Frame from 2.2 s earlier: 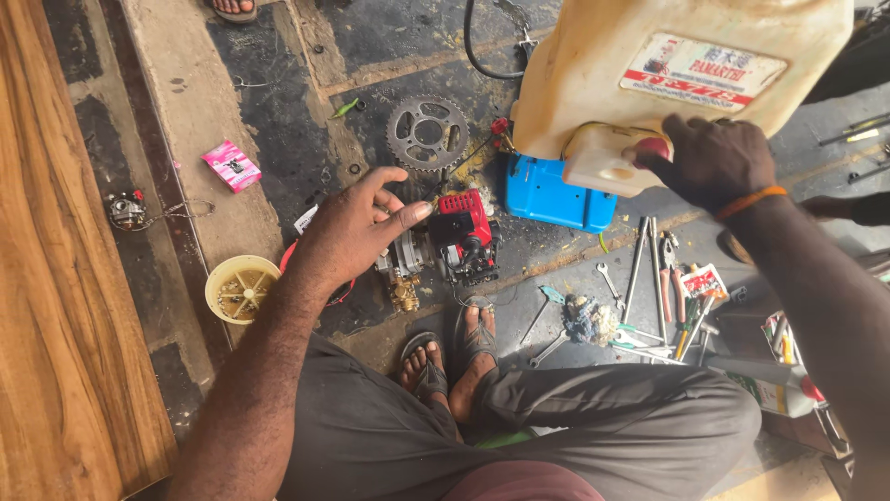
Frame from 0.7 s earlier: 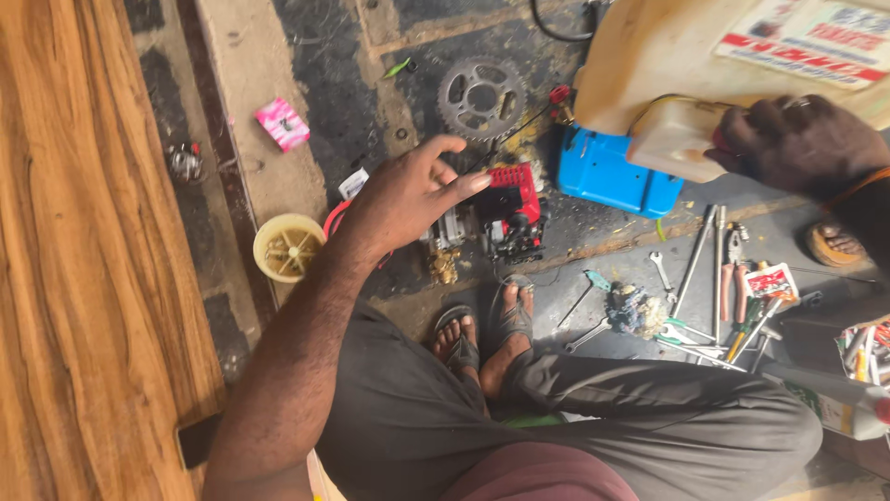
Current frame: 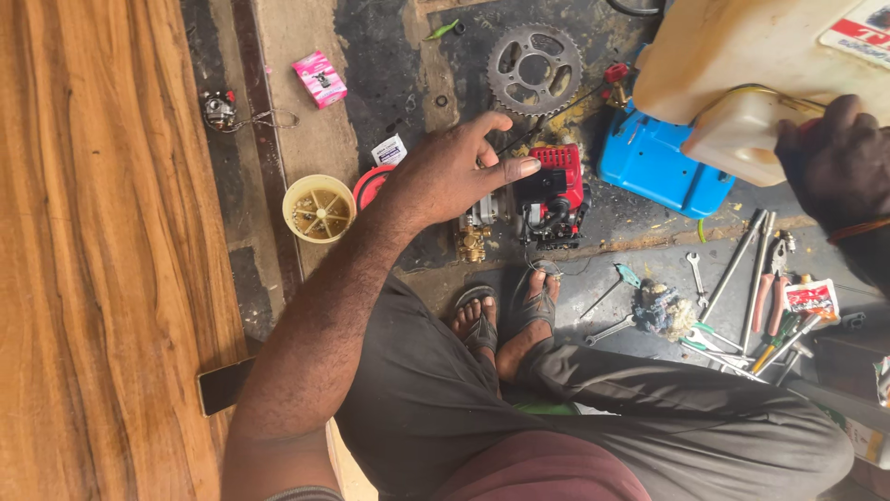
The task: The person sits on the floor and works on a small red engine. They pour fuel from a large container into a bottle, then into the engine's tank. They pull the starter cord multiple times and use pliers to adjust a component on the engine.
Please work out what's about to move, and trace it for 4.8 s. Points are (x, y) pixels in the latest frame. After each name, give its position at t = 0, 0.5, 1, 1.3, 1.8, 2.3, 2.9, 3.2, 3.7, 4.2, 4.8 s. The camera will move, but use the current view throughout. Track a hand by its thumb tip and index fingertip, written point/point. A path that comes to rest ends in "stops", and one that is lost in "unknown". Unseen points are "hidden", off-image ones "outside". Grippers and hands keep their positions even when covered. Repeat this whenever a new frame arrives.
small red engine with brass pump: (540, 198) (540, 198) (540, 198) (540, 198) (540, 198) (540, 198) (540, 198) (540, 198) (540, 198) (534, 196) (517, 195)
yellow and black fuel hoses: (748, 88) (748, 88) (748, 88) (748, 88) (748, 88) (745, 85) (748, 118) (684, 184) (660, 187) (652, 192) (650, 190)
left hand: (532, 171)/(503, 124) (532, 181)/(504, 130) (531, 191)/(502, 141) (663, 162)/(639, 130) (707, 146)/(688, 108) (717, 137)/(692, 104) (712, 146)/(692, 146) (666, 226)/(661, 210) (616, 243)/(603, 226) (582, 180)/(508, 157) (537, 191)/(479, 163)
right hand: (780, 146)/(815, 152) (798, 139)/(815, 148) (791, 140)/(816, 154) (779, 141)/(811, 143) (739, 392)/(769, 390) (741, 388)/(764, 401) (737, 389)/(766, 399) (686, 316)/(696, 294) (632, 238)/(630, 217) (605, 246)/(604, 235) (572, 243)/(583, 227)

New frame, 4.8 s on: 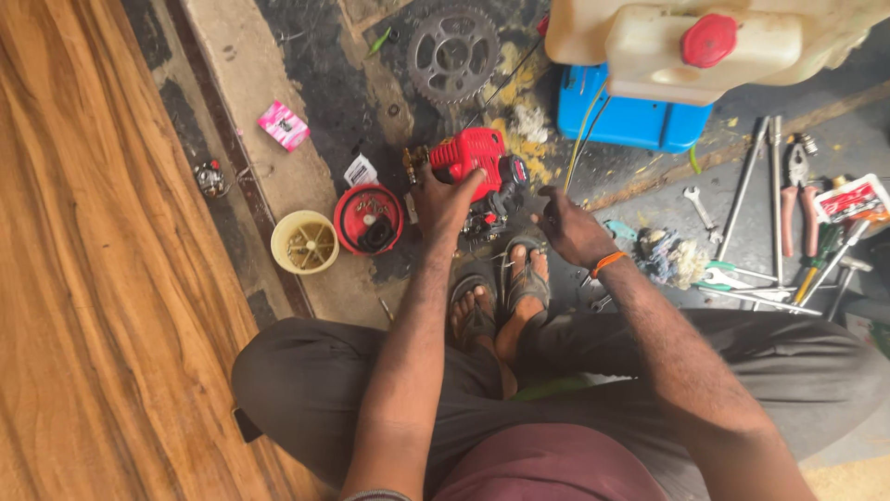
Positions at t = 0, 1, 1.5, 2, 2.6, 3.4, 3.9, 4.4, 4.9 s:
small red engine with brass pump: (470, 178) (459, 181) (455, 176) (458, 179) (453, 176) (451, 175) (454, 177) stops
yellow and black fuel hoses: (581, 136) (578, 135) (571, 131) (569, 133) (566, 132) (562, 129) (556, 130) (552, 128) (555, 113)
left hand: (484, 169)/(427, 158) (466, 178)/(420, 169) (463, 174)/(411, 174) (468, 179)/(415, 174) (459, 178)/(409, 178) (455, 177)/(407, 178) (460, 173)/(407, 172) (464, 174)/(414, 170) (467, 173)/(413, 168)
right hand: (534, 211)/(544, 191) (522, 212)/(527, 208) (514, 209)/(518, 208) (513, 211)/(518, 211) (508, 207)/(514, 209) (503, 209)/(509, 209) (502, 208)/(506, 207) (506, 214)/(504, 207) (527, 216)/(524, 196)

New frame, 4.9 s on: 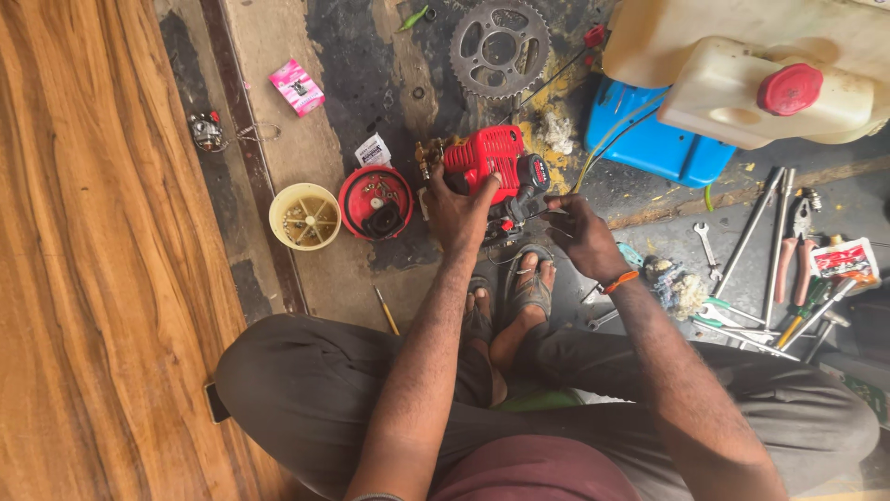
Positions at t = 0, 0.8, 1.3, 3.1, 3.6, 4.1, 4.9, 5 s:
small red engine with brass pump: (484, 175) (487, 177) (490, 180) (488, 178) (518, 187) stops
cream sprayer tank with blue base: (751, 60) (751, 60) (751, 60) hidden hidden (758, 98) stops
yellow and black fuel hoses: (609, 136) (610, 148) (609, 149) (604, 202) stops
left hand: (497, 178)/(438, 162) (501, 177)/(442, 163) (504, 182)/(447, 165) (521, 174)/(451, 145) (579, 196)/(518, 151) (578, 200)/(522, 160) stops

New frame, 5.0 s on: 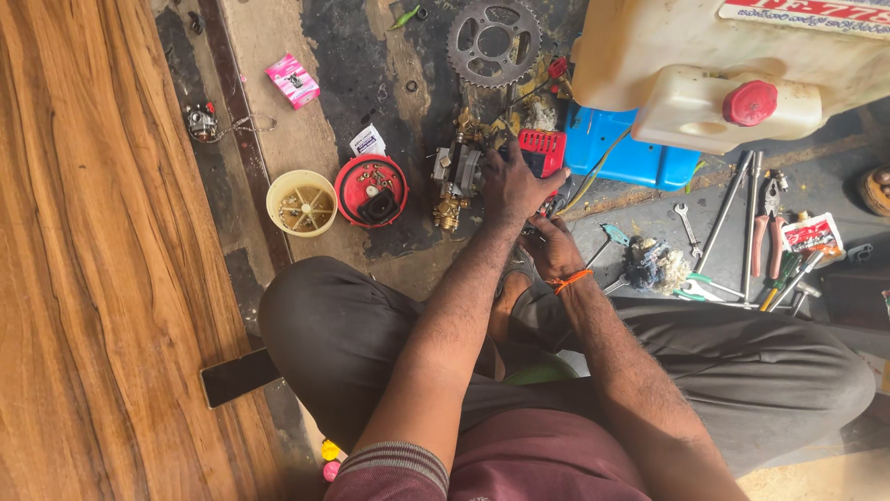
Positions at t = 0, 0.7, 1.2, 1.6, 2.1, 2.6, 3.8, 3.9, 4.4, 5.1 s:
right hand: (529, 204)/(526, 199) (532, 204)/(537, 204) (528, 204)/(534, 203) (529, 206)/(541, 205) (529, 207)/(539, 206) (530, 204)/(545, 201) (529, 200)/(537, 203) (531, 200)/(539, 203) (529, 201)/(534, 202) (533, 192)/(569, 180)

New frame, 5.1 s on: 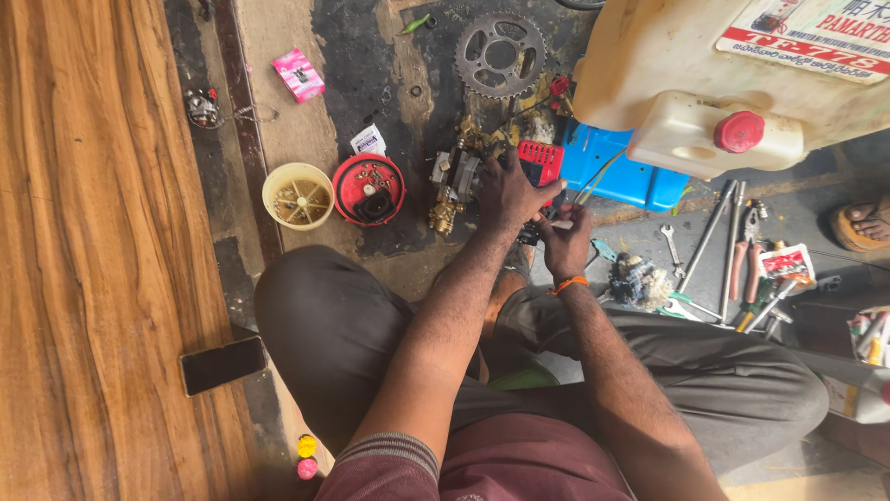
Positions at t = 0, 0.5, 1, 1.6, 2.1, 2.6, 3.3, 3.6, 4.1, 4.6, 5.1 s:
small red engine with brass pump: (513, 178) (513, 179) (511, 177) (507, 174) (508, 170) (505, 163) (506, 155) (506, 164) (506, 165) (508, 163) (493, 163)
starter cord with black handle: hidden hidden (560, 213) (654, 301) (538, 216) (587, 255) (671, 322) (713, 356) (613, 274) (540, 214) (540, 214)
left hand: (563, 186)/(511, 146) (562, 185)/(508, 147) (563, 176)/(509, 148) (556, 181)/(510, 139) (555, 178)/(509, 134) (551, 171)/(500, 115) (561, 160)/(516, 110) (556, 166)/(506, 119) (555, 177)/(506, 125) (557, 162)/(503, 113) (502, 194)/(472, 193)
right hand: (528, 204)/(564, 195) (547, 199)/(560, 195) (574, 161)/(554, 182) (669, 285)/(657, 254) (509, 187)/(525, 185) (780, 377)/(749, 405) (718, 333)/(683, 357) (726, 330)/(695, 329) (509, 211)/(501, 191) (550, 181)/(559, 167) (507, 141)/(519, 112)

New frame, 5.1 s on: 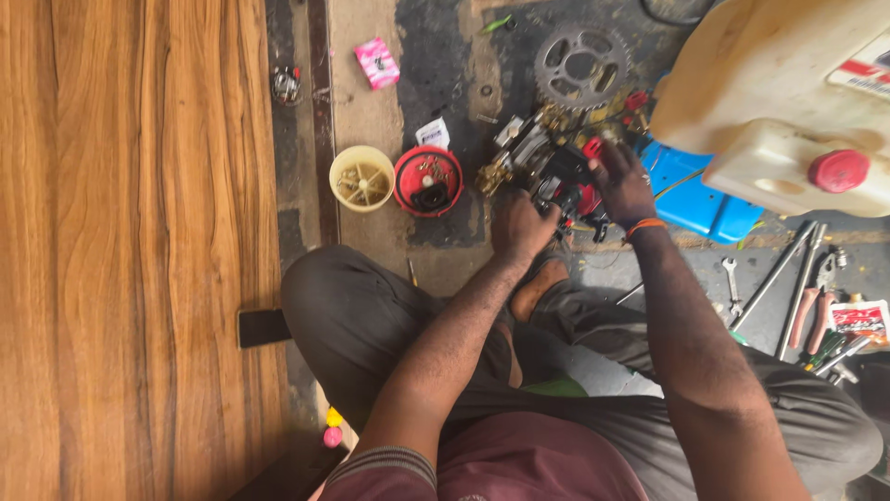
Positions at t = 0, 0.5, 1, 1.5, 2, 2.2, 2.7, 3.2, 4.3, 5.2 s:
starter cord with black handle: (599, 228) (599, 228) (599, 228) (599, 228) (599, 228) (599, 228) (599, 228) (599, 228) outside (594, 227)
left hand: (562, 202)/(531, 197) (570, 220)/(545, 219) (572, 224)/(543, 226) (535, 163)/(517, 156) (503, 165)/(496, 165) (529, 190)/(532, 193) (521, 229)/(530, 231) (532, 164)/(514, 144) (623, 178)/(600, 131) (540, 183)/(514, 180)
right hand: (580, 150)/(596, 122) (581, 154)/(601, 126) (583, 159)/(605, 128) (592, 166)/(615, 135) (615, 237)/(614, 237) (621, 239)/(617, 242) (615, 244)/(610, 250) (604, 219)/(612, 207) (864, 453)/(788, 436) (588, 143)/(601, 117)

